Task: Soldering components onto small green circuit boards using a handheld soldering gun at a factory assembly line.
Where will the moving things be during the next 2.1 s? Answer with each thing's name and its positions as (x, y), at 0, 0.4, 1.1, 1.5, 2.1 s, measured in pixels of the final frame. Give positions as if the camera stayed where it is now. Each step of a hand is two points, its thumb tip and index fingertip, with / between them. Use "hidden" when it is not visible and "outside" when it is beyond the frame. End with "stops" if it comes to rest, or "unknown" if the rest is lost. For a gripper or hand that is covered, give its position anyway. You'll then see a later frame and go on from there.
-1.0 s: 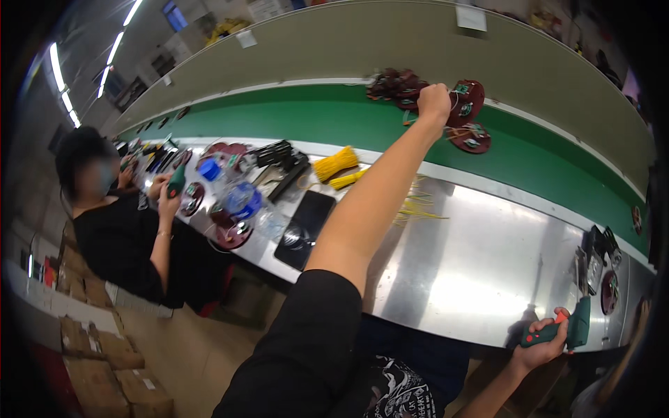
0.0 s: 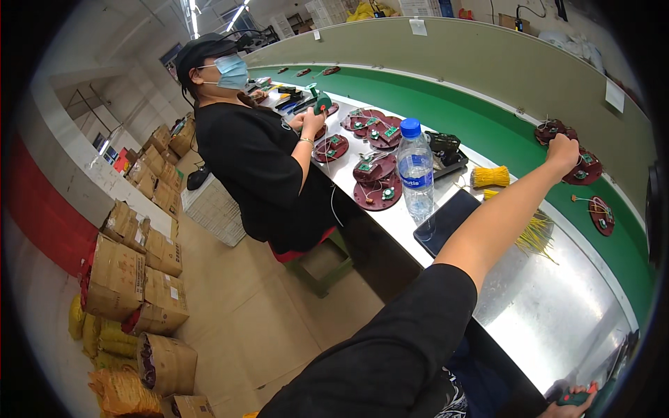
dark red disc with green circuit boards: (582, 167) (585, 171) (580, 176) (572, 180) (583, 276)
left hand: (570, 144)/(568, 148) (573, 145)/(572, 149) (570, 152)/(568, 153) (574, 159)/(572, 167) (594, 244)/(586, 243)
right hand: (596, 390)/(596, 383) (596, 389)/(595, 382) (595, 388)/(594, 377) (589, 394)/(591, 381) (589, 402)/(590, 391)

